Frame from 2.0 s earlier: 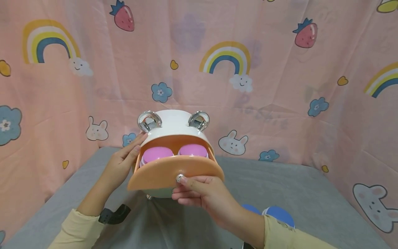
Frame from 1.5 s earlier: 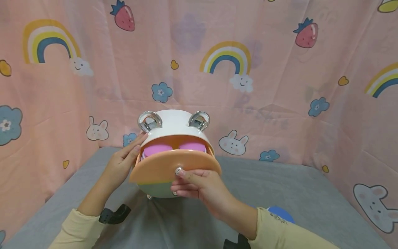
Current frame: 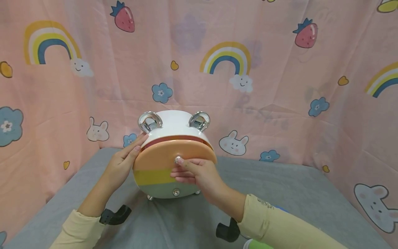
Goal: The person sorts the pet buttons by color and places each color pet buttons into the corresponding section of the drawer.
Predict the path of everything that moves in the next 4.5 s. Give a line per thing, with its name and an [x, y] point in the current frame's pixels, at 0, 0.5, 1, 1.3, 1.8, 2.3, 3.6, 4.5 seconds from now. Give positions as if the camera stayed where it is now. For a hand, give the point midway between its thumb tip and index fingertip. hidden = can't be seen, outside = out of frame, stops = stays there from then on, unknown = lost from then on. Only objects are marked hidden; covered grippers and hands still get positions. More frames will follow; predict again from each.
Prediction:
right hand: [181, 162] [181, 160] [181, 158] [181, 157] [180, 156] [180, 163] [178, 174] [181, 189]

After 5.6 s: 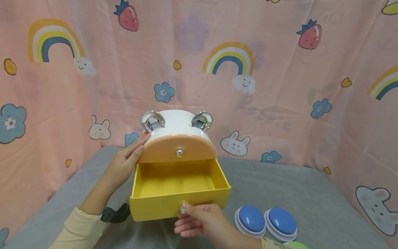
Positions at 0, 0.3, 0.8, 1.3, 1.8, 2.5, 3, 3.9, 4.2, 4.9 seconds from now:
right hand: [184, 209] [186, 213] [185, 216] [186, 221] [201, 223] [245, 211] [255, 209] [256, 213] [255, 213] [254, 216]

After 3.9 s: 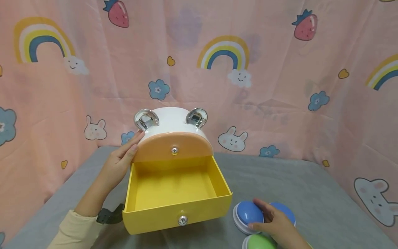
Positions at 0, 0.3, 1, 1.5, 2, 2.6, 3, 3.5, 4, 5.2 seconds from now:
blue pet button: [249, 216] [249, 216] [249, 217] [248, 210] [247, 181] [235, 168] [214, 170] [187, 176] [161, 184] [152, 192]
right hand: [254, 209] [253, 208] [252, 212] [252, 202] [254, 173] [244, 159] [223, 161] [195, 169] [169, 177] [156, 187]

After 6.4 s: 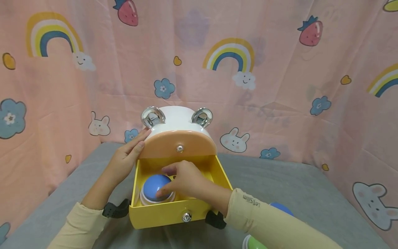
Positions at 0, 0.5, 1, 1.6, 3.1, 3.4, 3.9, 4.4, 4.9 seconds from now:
blue pet button: [282, 210] [282, 210] [282, 210] [282, 210] [282, 210] [282, 210] [282, 210] [282, 217] [283, 220]
right hand: [164, 182] [193, 171] [231, 172] [267, 186] [287, 202] [287, 204] [288, 209] [287, 215] [287, 213]

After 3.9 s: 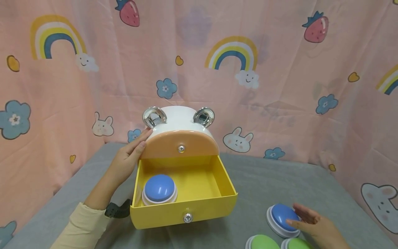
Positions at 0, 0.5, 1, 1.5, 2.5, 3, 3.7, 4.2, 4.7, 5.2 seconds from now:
blue pet button: [284, 220] [284, 221] [285, 222] [284, 221] [278, 203] [270, 183] [230, 170] [209, 167] [200, 170] [195, 177]
right hand: [293, 211] [292, 217] [292, 215] [289, 213] [288, 194] [279, 175] [241, 162] [219, 159] [208, 164] [200, 172]

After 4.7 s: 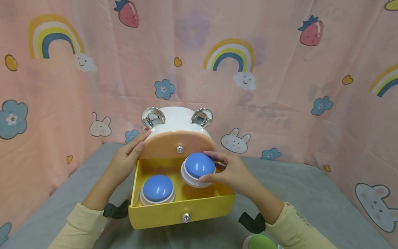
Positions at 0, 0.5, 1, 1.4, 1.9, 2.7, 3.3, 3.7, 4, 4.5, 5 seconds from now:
yellow drawer: [181, 195] [181, 195] [181, 195] [181, 195] [181, 195] [181, 195] [181, 195] [181, 195] [181, 195] [181, 194] [179, 187]
blue pet button: [198, 169] [194, 177] [192, 181] stops
right hand: [206, 164] [199, 172] [197, 177] [197, 179] [197, 182] [199, 183] [193, 224] [191, 228] [190, 226] [189, 217] [184, 201]

